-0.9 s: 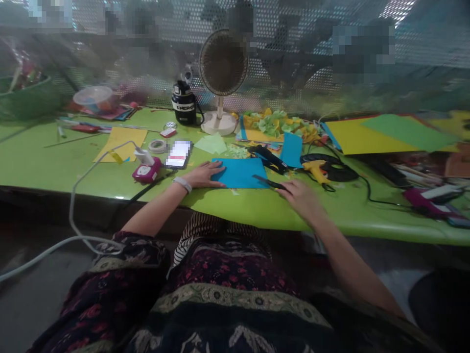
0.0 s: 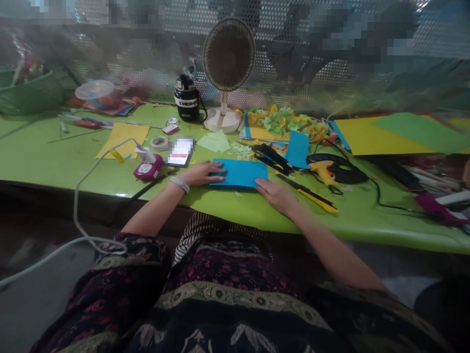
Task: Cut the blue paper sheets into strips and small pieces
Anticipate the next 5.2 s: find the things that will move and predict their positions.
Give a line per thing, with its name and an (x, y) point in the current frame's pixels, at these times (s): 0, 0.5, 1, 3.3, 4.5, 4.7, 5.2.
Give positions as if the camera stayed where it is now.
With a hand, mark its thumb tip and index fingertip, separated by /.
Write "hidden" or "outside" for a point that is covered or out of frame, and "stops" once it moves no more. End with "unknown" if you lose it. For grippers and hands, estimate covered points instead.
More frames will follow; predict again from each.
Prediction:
blue paper sheet: (239, 173) (239, 169) (241, 174) (241, 176) (242, 177) (242, 176) (250, 171)
left hand: (222, 180)/(227, 171) (223, 176)/(226, 168) (221, 175)/(221, 177) (263, 172)/(257, 162) (238, 173)/(236, 171) (239, 170)/(241, 166) (242, 168)/(244, 159)
right hand: (255, 188)/(251, 182) (259, 177)/(258, 181) (259, 184)/(261, 188) (256, 180)/(260, 184) (260, 182)/(269, 186) (262, 177)/(269, 179) (268, 166)/(268, 172)

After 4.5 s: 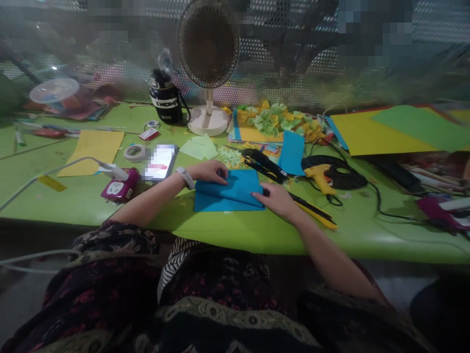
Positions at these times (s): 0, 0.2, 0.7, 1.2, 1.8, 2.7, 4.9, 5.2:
blue paper sheet: (231, 187) (231, 187) (238, 183) (238, 185) (237, 185) (248, 170) (229, 181) (229, 181)
left hand: (226, 184)/(224, 181) (227, 182)/(229, 176) (228, 181)/(231, 169) (227, 184)/(230, 174) (227, 184)/(230, 175) (220, 160)/(214, 163) (204, 179)/(196, 178) (203, 177)/(198, 177)
right hand: (250, 193)/(261, 197) (252, 188)/(261, 188) (258, 179)/(259, 182) (261, 175)/(274, 187) (262, 175)/(268, 185) (282, 166)/(283, 175) (250, 180)/(261, 186) (252, 183)/(259, 185)

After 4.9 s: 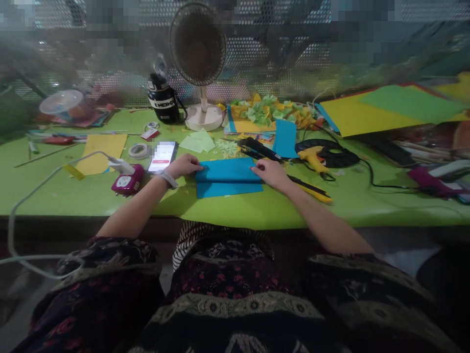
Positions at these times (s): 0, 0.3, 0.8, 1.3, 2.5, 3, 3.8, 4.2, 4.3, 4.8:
left hand: (204, 171)/(197, 171) (204, 170)/(199, 170) (206, 171)/(214, 171) (236, 172)/(221, 168) (238, 189)/(237, 172) (239, 195)/(237, 173) (222, 201)/(220, 174) (223, 203)/(219, 174) (223, 203)/(219, 174) (237, 193)/(235, 169)
right hand: (248, 168)/(258, 173) (250, 171)/(256, 172) (250, 171)/(254, 172) (255, 168)/(259, 170) (237, 195)/(234, 172) (229, 199)/(231, 173) (229, 204)/(232, 175) (228, 211)/(230, 181) (239, 211)/(241, 183) (239, 198)/(244, 175)

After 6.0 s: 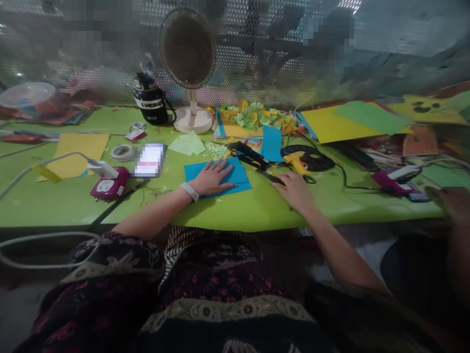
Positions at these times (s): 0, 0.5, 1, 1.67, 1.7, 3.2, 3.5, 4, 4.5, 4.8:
yellow and black utility knife: (281, 182) (265, 170) (267, 170) (267, 169) (267, 169) (263, 175) (260, 175) (262, 176) stops
left hand: (234, 186)/(232, 166) (230, 181)/(229, 160) (229, 179)/(232, 154) (229, 169)/(227, 169) (229, 168)/(226, 169) (228, 170)/(234, 163) (223, 181)/(230, 172) (225, 179)/(232, 168) (230, 184)/(237, 172) (231, 188)/(238, 174)
right hand: (271, 182)/(273, 177) (256, 172)/(255, 167) (258, 168)/(259, 163) (257, 168)/(256, 162) (257, 168)/(256, 161) (253, 176)/(249, 169) (252, 176)/(247, 171) (253, 177)/(249, 173) (257, 181)/(253, 175) (257, 181)/(253, 176)

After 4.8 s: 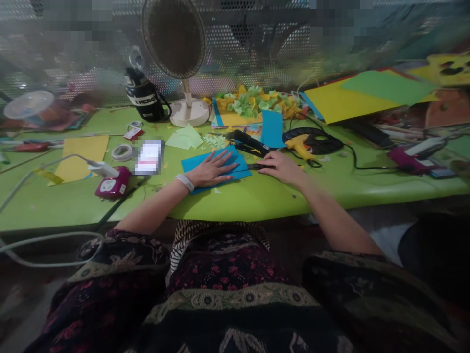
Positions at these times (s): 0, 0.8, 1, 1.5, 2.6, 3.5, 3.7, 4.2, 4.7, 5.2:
yellow and black utility knife: (263, 167) (263, 169) (264, 169) (262, 171) (268, 172) (267, 168) (266, 169) (263, 172) (256, 172) (253, 172)
left hand: (231, 178)/(239, 164) (233, 183)/(242, 169) (233, 184)/(242, 168) (234, 184)/(242, 166) (235, 183)/(241, 165) (215, 171)/(225, 164) (215, 171)/(225, 164) (215, 171)/(225, 164) (216, 171)/(225, 162) (204, 169)/(209, 166)
right hand: (258, 169)/(254, 165) (257, 170)/(252, 166) (258, 171)/(253, 167) (254, 173)/(250, 168) (260, 176)/(257, 172) (258, 171)/(255, 168) (258, 172)/(254, 168) (254, 174)/(250, 170) (249, 175)/(247, 172) (245, 175)/(242, 170)

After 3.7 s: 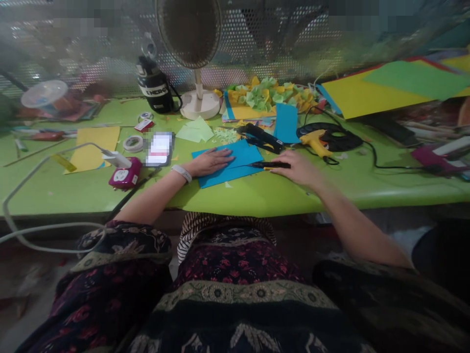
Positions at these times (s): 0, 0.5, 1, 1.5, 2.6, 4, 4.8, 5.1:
yellow and black utility knife: (278, 165) (274, 168) (265, 168) (261, 168) (249, 170) (233, 171) (290, 152) (314, 164)
left hand: (225, 165)/(235, 158) (225, 165)/(235, 158) (226, 165)/(236, 157) (215, 163)/(219, 161) (214, 164)/(219, 161) (214, 164)/(217, 161) (217, 169)/(215, 156) (216, 167)/(218, 154)
right hand: (270, 168)/(266, 164) (265, 170)/(261, 166) (260, 171)/(258, 167) (256, 170)/(253, 166) (245, 173)/(242, 169) (230, 177)/(226, 172) (277, 155)/(276, 149) (238, 155)/(237, 143)

